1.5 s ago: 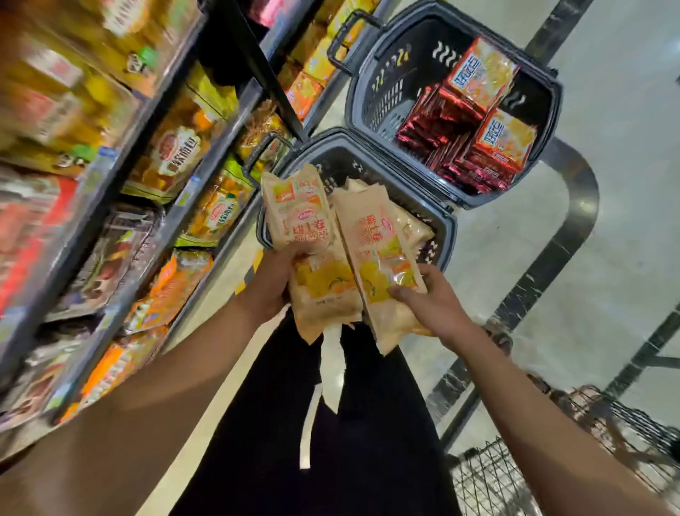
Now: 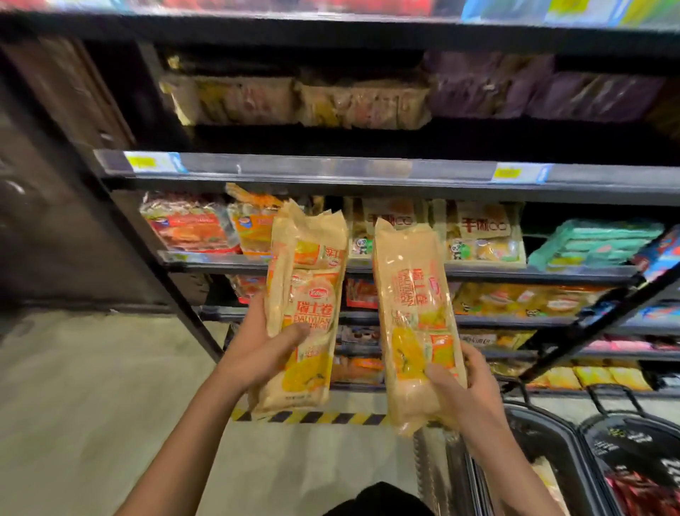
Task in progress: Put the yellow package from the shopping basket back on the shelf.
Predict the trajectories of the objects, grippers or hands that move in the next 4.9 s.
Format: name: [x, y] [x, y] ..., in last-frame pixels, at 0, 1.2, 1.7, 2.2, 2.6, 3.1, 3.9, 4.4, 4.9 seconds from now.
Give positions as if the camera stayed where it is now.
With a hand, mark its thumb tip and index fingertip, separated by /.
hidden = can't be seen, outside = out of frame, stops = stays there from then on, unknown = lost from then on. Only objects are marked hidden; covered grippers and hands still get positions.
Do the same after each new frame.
yellow Swiss roll package: [418, 319] [356, 119] [353, 135] [346, 125] [345, 119] [353, 118] [360, 120] stops
yellow Swiss roll package: [303, 309] [208, 181] [211, 175] [207, 165] [197, 165] [190, 162] [174, 147] [193, 113] [209, 121]
left hand: [307, 323]/[282, 291] [212, 193]/[210, 185] [225, 197]/[218, 185] [217, 183]/[217, 175] [205, 180]/[207, 174] [197, 171]/[203, 172] [185, 141]/[179, 131] [188, 136]/[177, 104] [194, 130]/[189, 122]
right hand: [422, 370]/[441, 340] [381, 142]/[381, 99] [380, 135]/[391, 120] [325, 142]/[351, 138] [304, 133]/[323, 120] [324, 131]/[340, 123] [322, 157]/[346, 147] [324, 159]/[341, 150] [316, 153]/[332, 140]

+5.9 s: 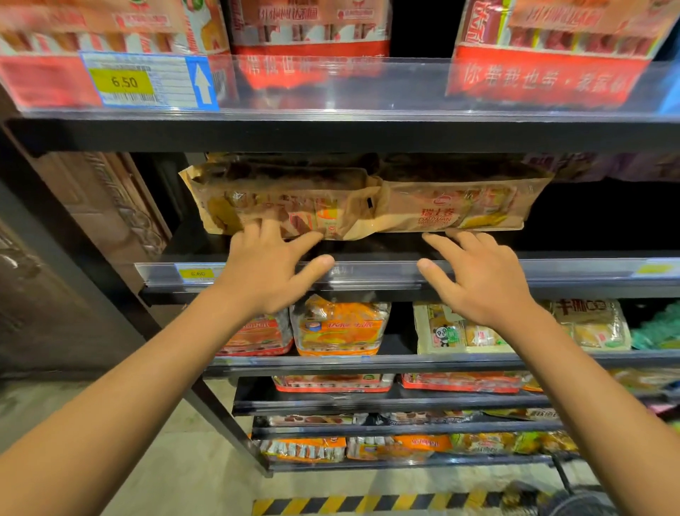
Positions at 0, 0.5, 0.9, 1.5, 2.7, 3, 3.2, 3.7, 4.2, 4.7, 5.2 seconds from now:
left hand: [325, 255]/[315, 230] [350, 234]/[327, 217] [304, 235]/[276, 217] [339, 251]/[314, 228] outside outside outside outside outside outside outside
right hand: [423, 258]/[430, 238] [392, 233]/[403, 211] [433, 234]/[444, 214] [452, 256]/[459, 233] outside outside outside outside outside outside outside

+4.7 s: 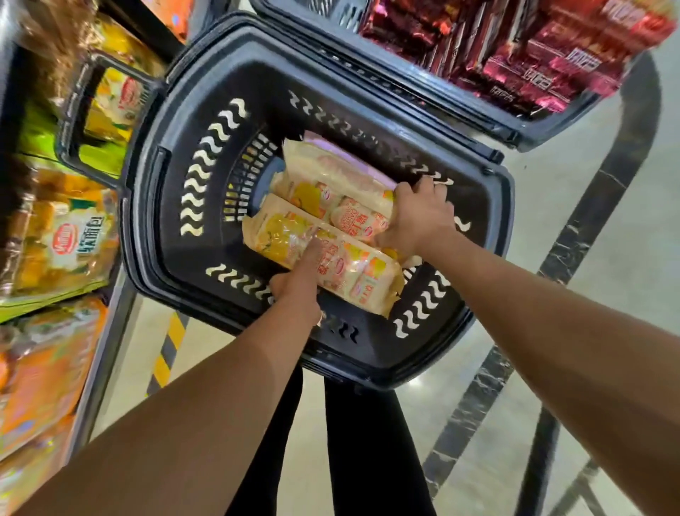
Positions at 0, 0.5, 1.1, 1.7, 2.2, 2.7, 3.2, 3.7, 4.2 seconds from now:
yellow Swiss roll package: [342, 199] [360, 223] hidden hidden hidden hidden hidden hidden hidden
yellow Swiss roll package: [324, 255] [289, 241] outside hidden hidden hidden hidden hidden hidden
left hand: [324, 235]/[297, 268] [299, 233]/[259, 230] unknown
right hand: [371, 241]/[400, 196] [362, 275]/[410, 250] unknown

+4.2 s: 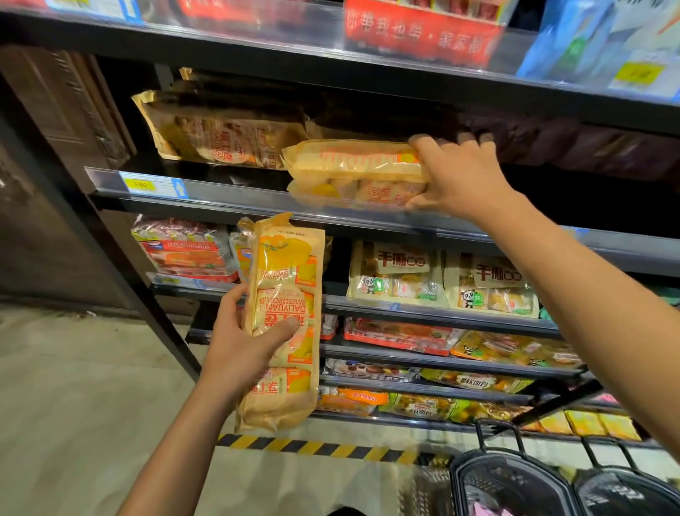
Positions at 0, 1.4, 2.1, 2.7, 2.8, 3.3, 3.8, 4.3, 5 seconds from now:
yellow Swiss roll package: [377, 176] [393, 183] stops
yellow Swiss roll package: [283, 322] [273, 309] [193, 185] [195, 134] [199, 141] [225, 158] [209, 156] stops
left hand: [299, 319]/[256, 283] [287, 306]/[247, 267] [197, 216]/[175, 134] [199, 167]/[227, 102] [200, 165]/[229, 104] [209, 172]/[239, 120] [231, 167]/[230, 125] [220, 192]/[219, 153] [217, 200]/[219, 156]
right hand: [403, 203]/[415, 140] [360, 236]/[374, 197] [360, 232]/[377, 197] [357, 236]/[377, 196] [356, 236]/[378, 196] [357, 242]/[378, 199] [353, 238]/[378, 202] [330, 223]/[344, 184] [326, 226]/[345, 191]

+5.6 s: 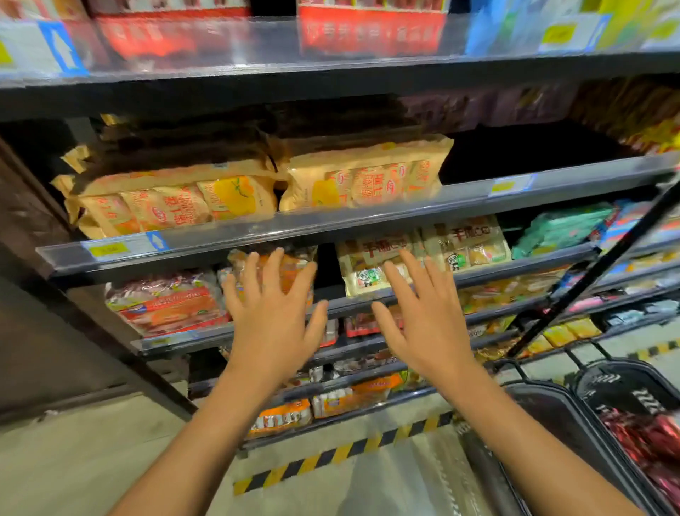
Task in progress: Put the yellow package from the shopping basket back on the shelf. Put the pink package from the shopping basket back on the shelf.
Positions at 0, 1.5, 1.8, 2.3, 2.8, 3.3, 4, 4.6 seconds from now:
pink Swiss roll package: hidden [562, 480] [562, 480] [562, 480] [554, 467] [569, 471] [641, 474] outside
pink Swiss roll package: hidden [530, 485] [530, 485] [530, 485] [530, 480] [535, 479] [580, 432] [641, 410]
left hand: [319, 303]/[307, 274] [652, 484]/[653, 453] [637, 454]/[637, 431] [587, 471]/[572, 450] [540, 477]/[518, 477] [545, 475]/[518, 471] [576, 421]/[581, 428] [652, 412]/[624, 399]
right hand: [378, 301]/[387, 266] outside outside [624, 490]/[626, 495] [562, 495]/[584, 506] [576, 507]/[594, 507] [640, 495]/[654, 499] outside

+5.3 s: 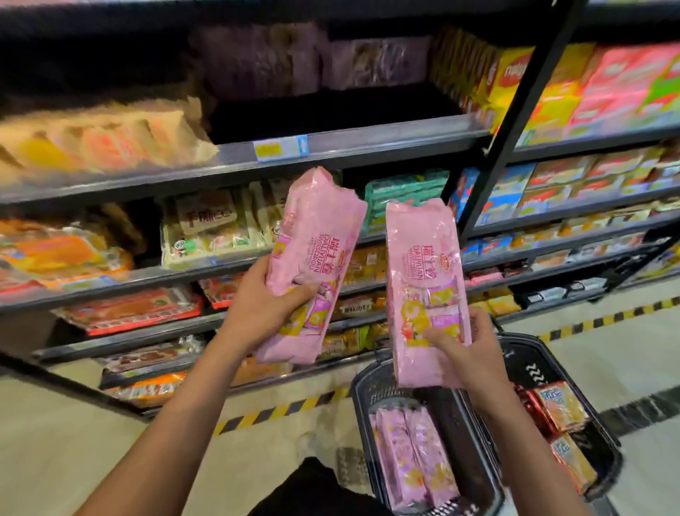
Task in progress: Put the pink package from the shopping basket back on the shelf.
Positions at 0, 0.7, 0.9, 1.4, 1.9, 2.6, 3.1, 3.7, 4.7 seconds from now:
pink Swiss roll package: [427, 293] [398, 110] [387, 94] [367, 92] [373, 99] [375, 85] [376, 72] [374, 69] [376, 60]
pink Swiss roll package: [310, 266] [268, 170] [265, 169] [263, 179] [272, 181] [267, 187] [269, 187] [273, 184] [281, 148]
left hand: [314, 292]/[298, 269] [264, 198]/[266, 158] [265, 192]/[267, 150] [258, 199]/[264, 167] [270, 205]/[272, 173] [270, 203]/[267, 174] [267, 205]/[268, 176] [271, 201]/[271, 175] [284, 169]/[275, 144]
right hand: [425, 336]/[447, 318] [406, 159]/[436, 127] [407, 143]/[427, 106] [399, 107]/[404, 72] [410, 96]/[417, 81] [349, 108]/[370, 118] [353, 101]/[362, 86] [357, 102]/[361, 84] [383, 132]/[389, 115]

